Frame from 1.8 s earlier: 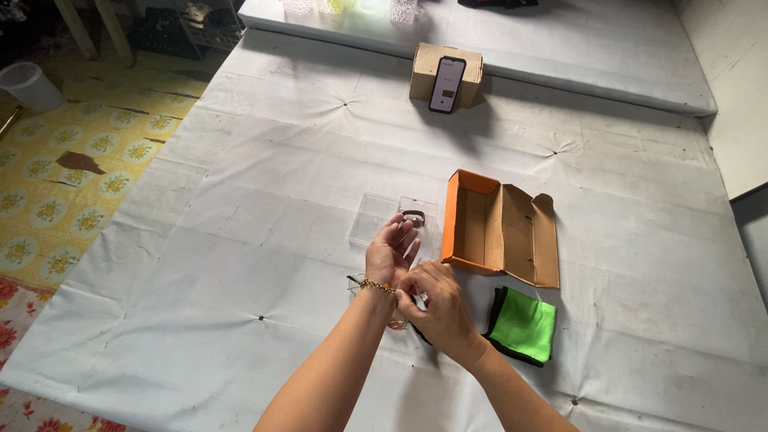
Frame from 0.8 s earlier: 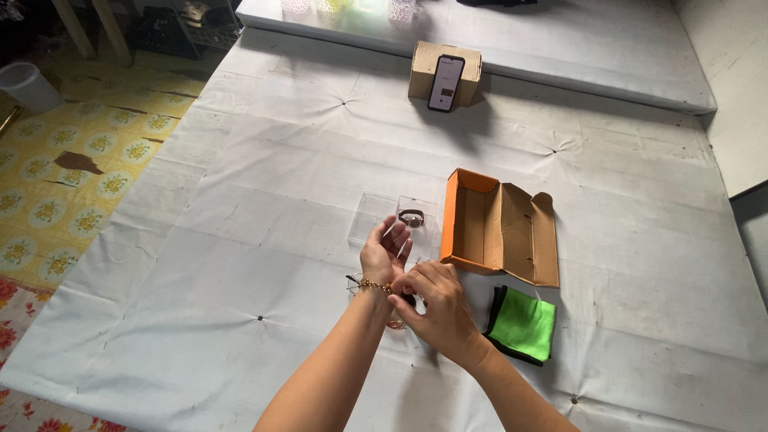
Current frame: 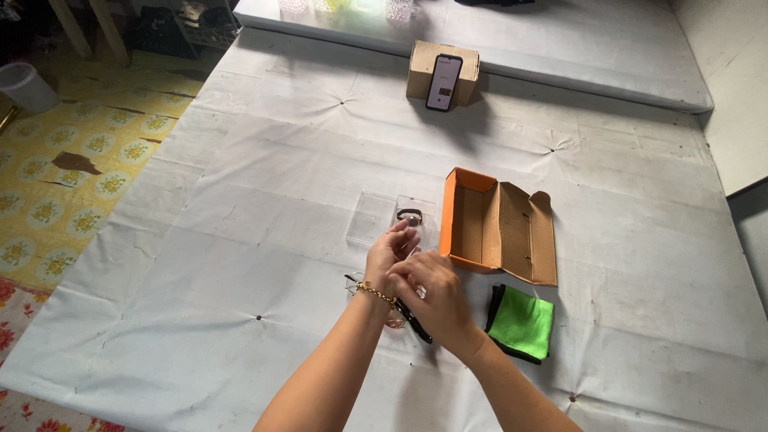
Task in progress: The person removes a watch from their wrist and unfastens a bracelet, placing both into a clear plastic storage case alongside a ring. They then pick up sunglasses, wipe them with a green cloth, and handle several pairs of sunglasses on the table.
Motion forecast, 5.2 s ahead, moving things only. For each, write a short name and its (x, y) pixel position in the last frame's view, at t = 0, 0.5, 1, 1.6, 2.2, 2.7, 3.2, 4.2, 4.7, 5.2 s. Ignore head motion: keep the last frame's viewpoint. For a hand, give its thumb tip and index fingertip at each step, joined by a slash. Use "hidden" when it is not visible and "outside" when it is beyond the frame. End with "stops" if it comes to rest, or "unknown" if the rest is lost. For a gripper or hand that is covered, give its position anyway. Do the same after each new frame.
left hand: (401, 232)/(405, 221) (387, 227)/(394, 217) (384, 228)/(391, 217) (385, 226)/(390, 216) (381, 221)/(390, 212) (381, 222)/(390, 211) (387, 219)/(394, 209) stops
right hand: (394, 280)/(396, 275) (392, 302)/(395, 295) (396, 295)/(403, 293) (400, 287)/(404, 286) (394, 296)/(396, 288) (396, 295)/(400, 294) (391, 295)/(395, 291) (387, 294)/(391, 289) (397, 296)/(403, 294) (387, 298)/(394, 289)

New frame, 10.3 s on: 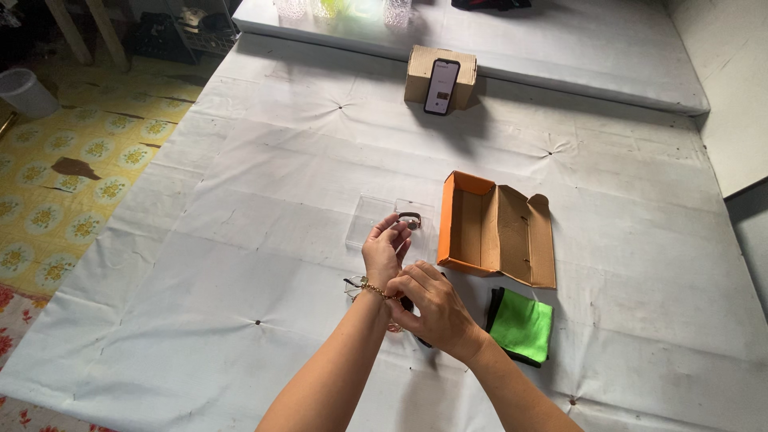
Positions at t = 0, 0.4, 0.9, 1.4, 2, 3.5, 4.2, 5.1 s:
gold charm bracelet: (376, 290) (375, 287) (377, 285) (374, 282) (401, 289) (408, 268) (394, 260) (397, 237)
left hand: (393, 231)/(395, 218) (391, 229)/(393, 217) (388, 224)/(391, 212) (378, 221)/(382, 209) (385, 225)/(386, 210) (380, 257)/(379, 254) (392, 249)/(393, 247) (341, 233)/(349, 230)
right hand: (389, 301)/(393, 292) (387, 298)/(394, 291) (393, 287)/(400, 285) (387, 287)/(392, 287) (403, 272)/(405, 275) (437, 256)/(439, 252) (395, 262)/(394, 259) (397, 231)/(393, 229)

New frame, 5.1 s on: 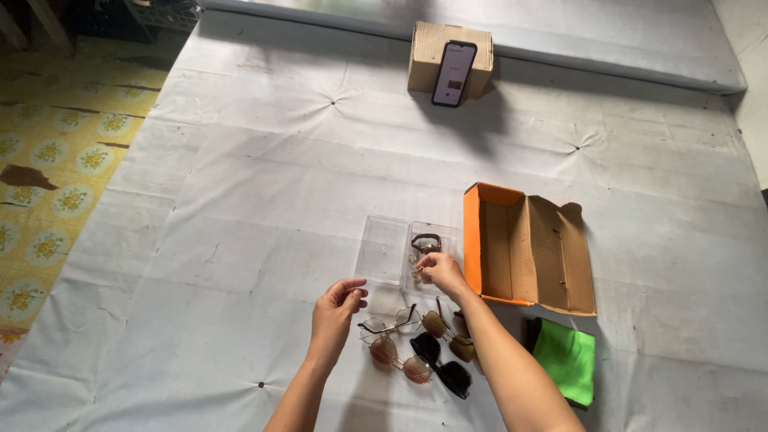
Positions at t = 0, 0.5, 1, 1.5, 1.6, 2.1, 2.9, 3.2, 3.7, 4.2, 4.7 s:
small metal ring: hidden hidden hidden (436, 348) (439, 354) (450, 361) (457, 315) (457, 298) (444, 275) (436, 263) hidden
left hand: (358, 291)/(366, 283) (366, 287)/(373, 282) (344, 281)/(399, 263) (367, 328)/(439, 292) (370, 334)/(444, 296) (384, 352)/(470, 316) (418, 338)/(458, 315) (416, 348)/(420, 313) (395, 322)/(417, 280) stops
right hand: (419, 268)/(414, 266) (439, 257)/(428, 252) (442, 289)/(431, 288) (452, 359)/(436, 346) (453, 366)/(438, 356) (460, 366)/(453, 363) (466, 326)/(461, 316) (458, 310)/(458, 299) (441, 281)/(449, 272) (433, 269)/(440, 262) (436, 263)/(443, 260)

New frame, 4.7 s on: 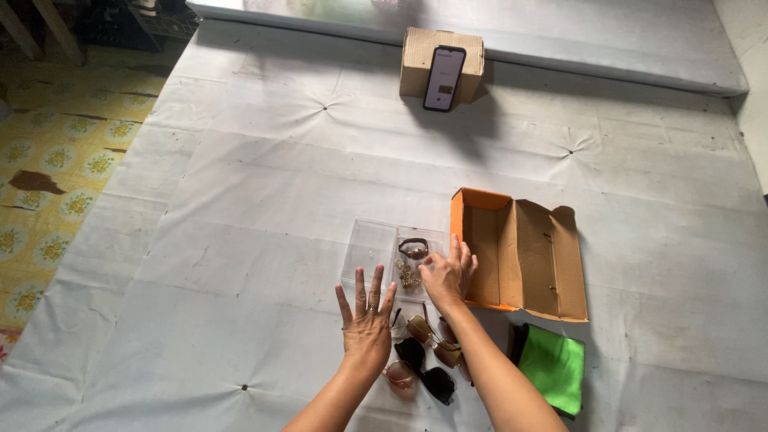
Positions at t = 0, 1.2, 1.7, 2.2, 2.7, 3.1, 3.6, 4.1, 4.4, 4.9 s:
wide metal ring: hidden (420, 324) (421, 328) (423, 332) (433, 332) (435, 331) (435, 333) (420, 322) (413, 316) (419, 319)
left hand: (374, 321)/(394, 281) (430, 366)/(435, 322) (395, 308)/(412, 277) (375, 325)/(431, 284) (386, 330)/(454, 291) (386, 333)/(455, 295) (385, 332)/(457, 300) (457, 363)/(473, 328) (427, 370)/(435, 318) (430, 365)/(434, 321)
right hand: (419, 268)/(427, 265) (423, 335)/(416, 334) (465, 304)/(461, 292) (441, 335)/(428, 339) (441, 330)/(432, 338) (439, 330)/(430, 337) (442, 330)/(432, 333) (453, 324)/(435, 304) (431, 321)/(427, 318) (427, 323)/(415, 320)

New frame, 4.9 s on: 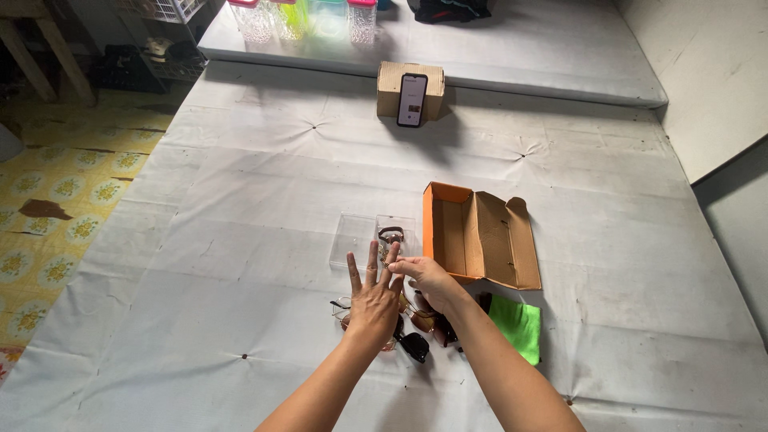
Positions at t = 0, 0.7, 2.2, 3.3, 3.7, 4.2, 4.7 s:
wide metal ring: (388, 265) (390, 267) (396, 253) hidden hidden (398, 250) (401, 254)
left hand: (397, 301)/(400, 267) (396, 303)/(407, 266) (394, 292)/(402, 288) (354, 280)/(362, 247) (353, 281)/(362, 248) (359, 282)/(369, 252) (360, 294)/(366, 263)
right hand: (393, 265)/(386, 269) (395, 265)/(389, 269) (398, 262)/(397, 250) (405, 260)/(407, 257) (407, 256)/(407, 257) (399, 252)/(402, 263) (407, 274)/(410, 265)

